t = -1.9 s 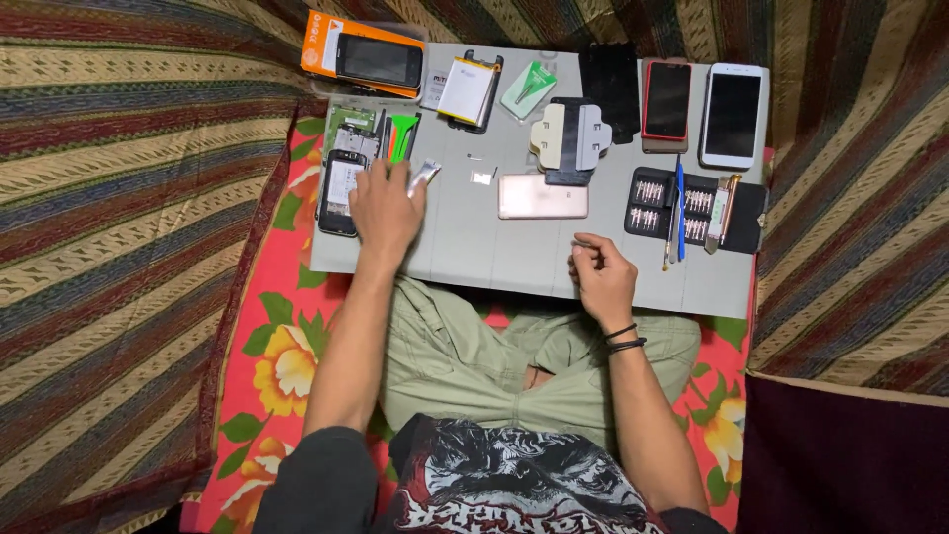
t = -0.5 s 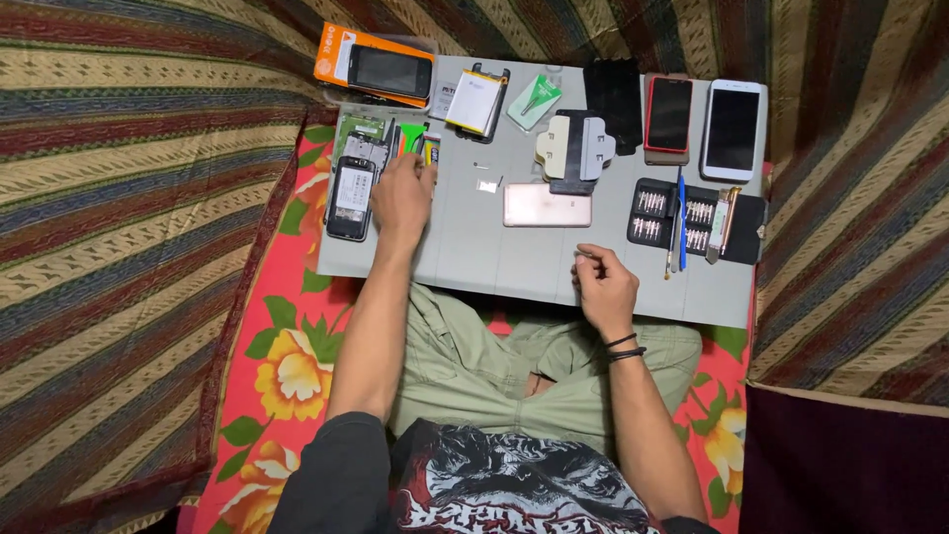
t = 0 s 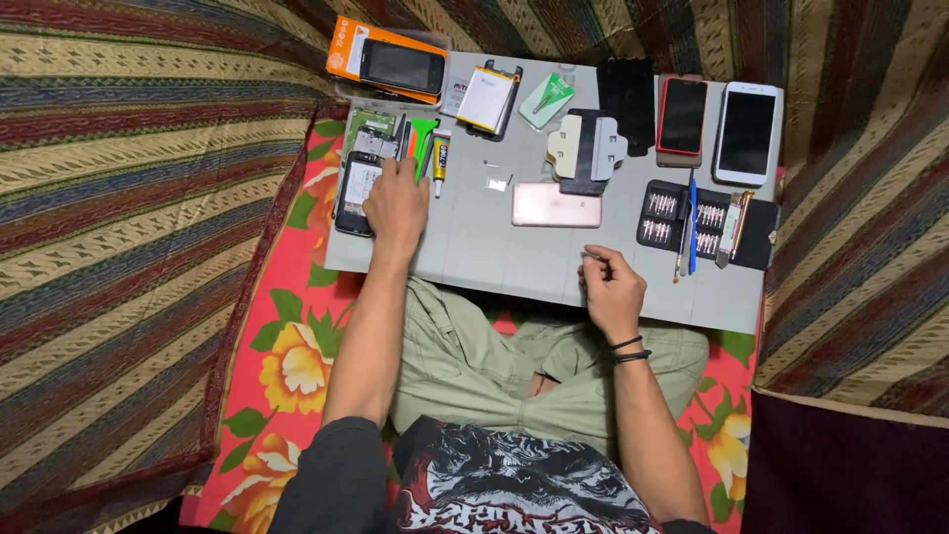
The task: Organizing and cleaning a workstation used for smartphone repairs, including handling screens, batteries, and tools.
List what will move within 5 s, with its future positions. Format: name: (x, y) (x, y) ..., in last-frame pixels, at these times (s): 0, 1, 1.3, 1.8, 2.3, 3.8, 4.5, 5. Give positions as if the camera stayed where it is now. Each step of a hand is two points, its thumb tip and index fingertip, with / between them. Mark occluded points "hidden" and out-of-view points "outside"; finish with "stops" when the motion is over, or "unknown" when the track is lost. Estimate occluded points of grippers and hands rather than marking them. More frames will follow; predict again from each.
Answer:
rose gold smartphone with white front: (556, 205) (556, 205) (559, 205) (558, 218) (548, 221) (470, 95) (489, 83) (489, 83)
dark phone with cream and gray clamps: (586, 150) (586, 150) (586, 150) (586, 150) (579, 149) (588, 167) (590, 168) (560, 195)
left hand: (424, 182)/(414, 168) (524, 222)/(516, 193) (547, 231)/(542, 193) (548, 241)/(536, 203) (540, 245)/(528, 209) (481, 130)/(447, 108) (528, 165)/(512, 137) (542, 201)/(535, 180)
right hand: (589, 261)/(587, 251) (590, 261)/(585, 250) (586, 262)/(583, 252) (587, 259)/(585, 249) (606, 163)/(608, 172) (621, 167)/(620, 173) (620, 169)/(618, 175) (592, 201)/(599, 187)

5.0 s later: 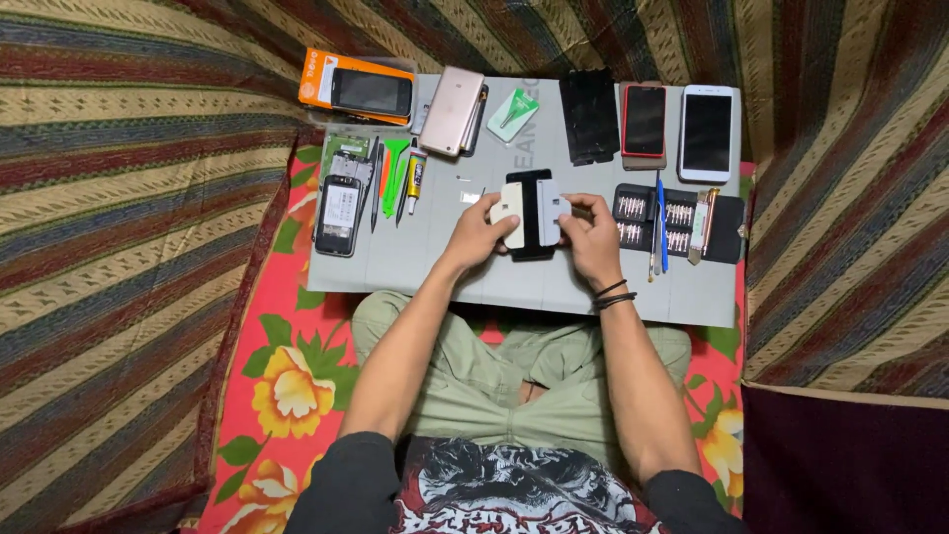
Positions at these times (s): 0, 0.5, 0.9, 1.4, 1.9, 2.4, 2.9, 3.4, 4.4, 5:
dark phone with cream and gray clamps: (529, 214) (539, 225) (537, 222) (533, 218) (528, 219) (534, 215) (537, 216) (536, 213) (593, 111) (577, 119)
left hand: (516, 220)/(508, 200) (504, 243)/(530, 221) (501, 242)/(522, 205) (496, 234)/(513, 200) (491, 230)/(504, 184) (518, 233)/(507, 191) (519, 228)/(509, 185) (518, 225)/(505, 191) (471, 225)/(473, 220) (471, 226)/(472, 221)
right hand: (562, 216)/(568, 202) (544, 228)/(557, 207) (571, 231)/(556, 207) (572, 235)/(566, 204) (563, 229)/(560, 208) (563, 229)/(567, 205) (562, 226)/(566, 204) (555, 232)/(570, 196) (609, 121)/(638, 106) (589, 160)/(612, 126)

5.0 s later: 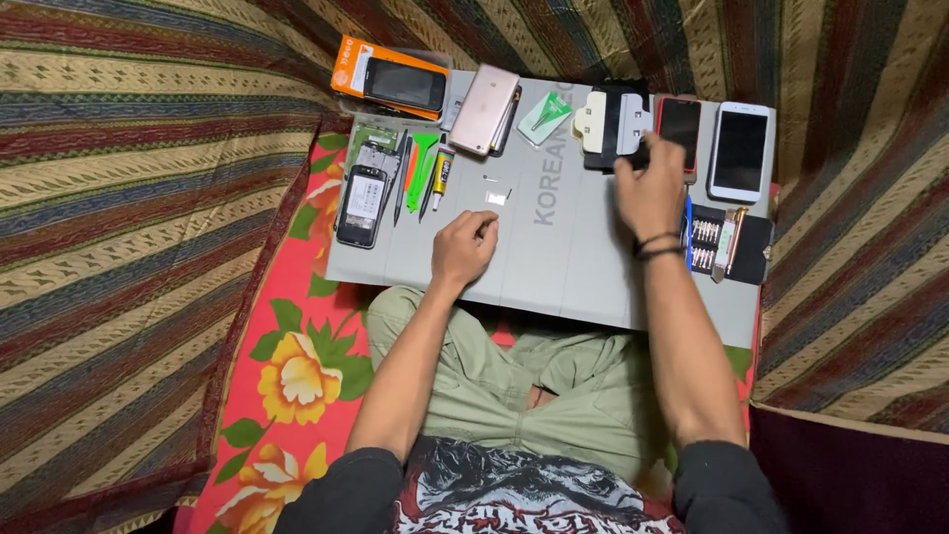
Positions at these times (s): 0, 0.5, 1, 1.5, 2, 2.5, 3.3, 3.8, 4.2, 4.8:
black phone with exposed white label: (362, 205) (362, 205) (366, 196) (334, 207) (363, 188) (366, 179) (332, 209) (335, 210) (345, 208) (361, 206)
gray phone midframe: (377, 159) (377, 159) (377, 159) (332, 159) (368, 148) (372, 143) (347, 159) (352, 154) (349, 150) (365, 167)
left hand: (493, 224)/(494, 220) (480, 232)/(483, 224) (389, 205)/(351, 170) (354, 180)/(324, 168) (387, 187)/(348, 159) (388, 183)/(351, 151) (347, 173)/(334, 166) (338, 169)/(341, 165) (355, 176)/(335, 162) (383, 209)/(346, 177)
right hand: (616, 168)/(643, 136) (534, 261)/(548, 227) stops

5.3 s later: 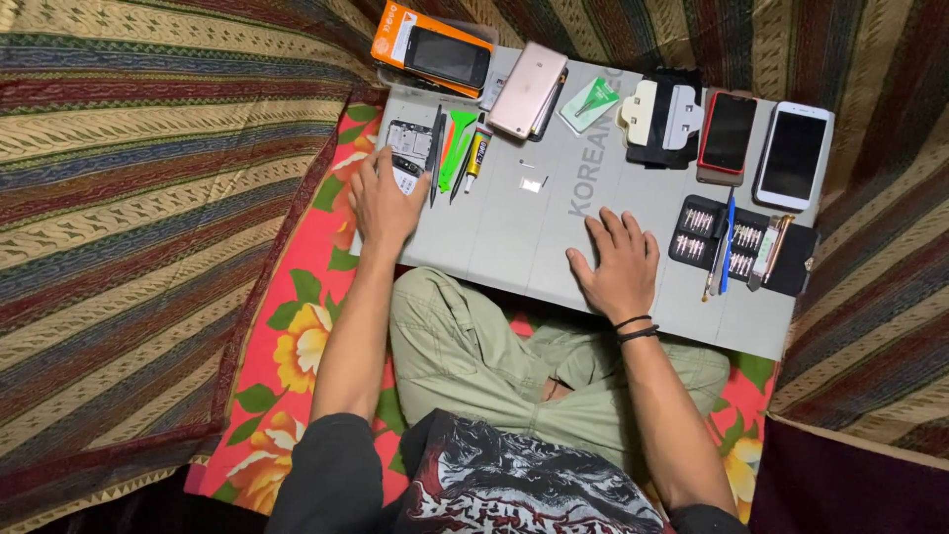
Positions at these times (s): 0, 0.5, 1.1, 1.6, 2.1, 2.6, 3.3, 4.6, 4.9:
black phone with exposed white label: (402, 179) (391, 207) stops
curved metal tweezers: hidden hidden hidden hidden hidden hidden hidden (734, 245) (666, 246)
left hand: (429, 179)/(389, 147) (388, 156)/(374, 130) (399, 146)/(393, 118) (371, 136)/(395, 110) (361, 137)/(395, 109) (389, 70)/(385, 70) (498, 167)/(488, 174) (529, 234)/(529, 228) (528, 235)/(530, 229)
right hand: (567, 251)/(588, 221) (568, 250)/(586, 222) (568, 250)/(586, 221) (568, 249)/(586, 221) (568, 249)/(586, 221) (570, 249)/(590, 218) (573, 247)/(587, 222) (721, 270)/(741, 255) (652, 263)/(657, 252)

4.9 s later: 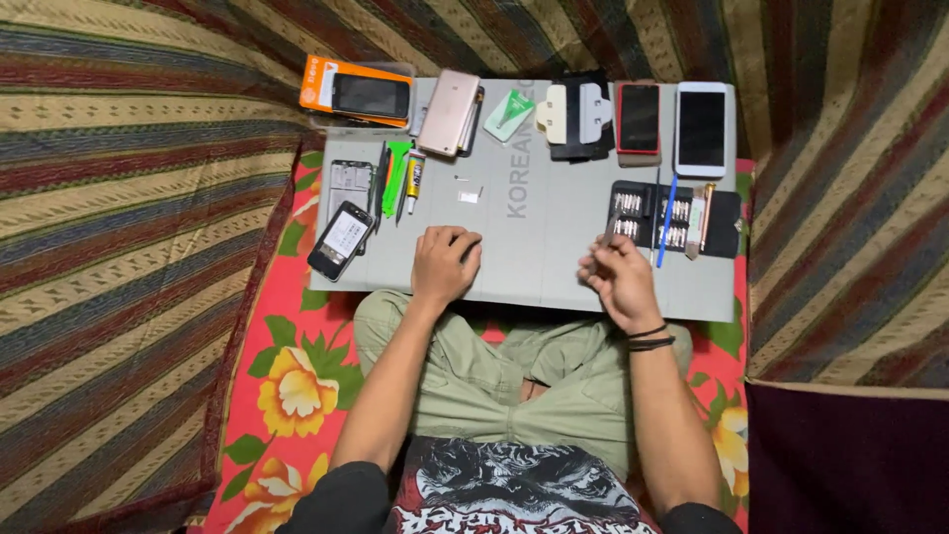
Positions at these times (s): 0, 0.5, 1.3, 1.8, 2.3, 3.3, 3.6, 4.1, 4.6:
rose gold smartphone with white front: (448, 111) (448, 111) (454, 110) (449, 110) (449, 100) (518, 229) (517, 227) (510, 244) (501, 255)
curved metal tweezers: (609, 233) (583, 244) (579, 245) (580, 246) (581, 246) (588, 225) (583, 226) (661, 208) (651, 206)
left hand: (479, 245)/(479, 239) (480, 248)/(478, 236) (449, 165)/(449, 136) (447, 142)/(447, 137) (438, 106)/(439, 108) (478, 209)/(485, 201) (492, 221)/(486, 204) (494, 226)/(486, 209) (500, 223)/(502, 222)
right hand: (600, 251)/(603, 239) (576, 250)/(577, 252) (576, 248)/(577, 251) (575, 250)/(577, 250) (576, 249)/(579, 250) (568, 234)/(572, 222) (565, 234)/(568, 226) (663, 221)/(670, 218) (568, 230)/(569, 223)

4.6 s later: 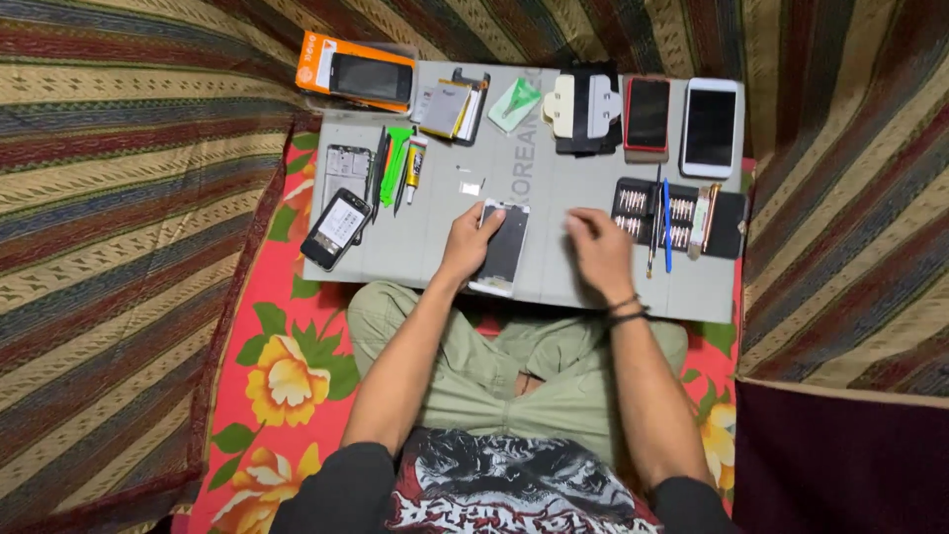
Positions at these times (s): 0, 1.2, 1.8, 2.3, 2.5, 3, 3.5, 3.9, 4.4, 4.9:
rose gold smartphone with white front: (501, 246) (509, 251) (534, 228) (518, 193) stops
left hand: (500, 214)/(503, 213) (492, 206)/(507, 228) (513, 231)/(515, 220) (504, 218)/(506, 212) stops
right hand: (571, 222)/(571, 216) (543, 219)/(530, 221) (556, 216)/(550, 218) (544, 237)/(538, 219) stops

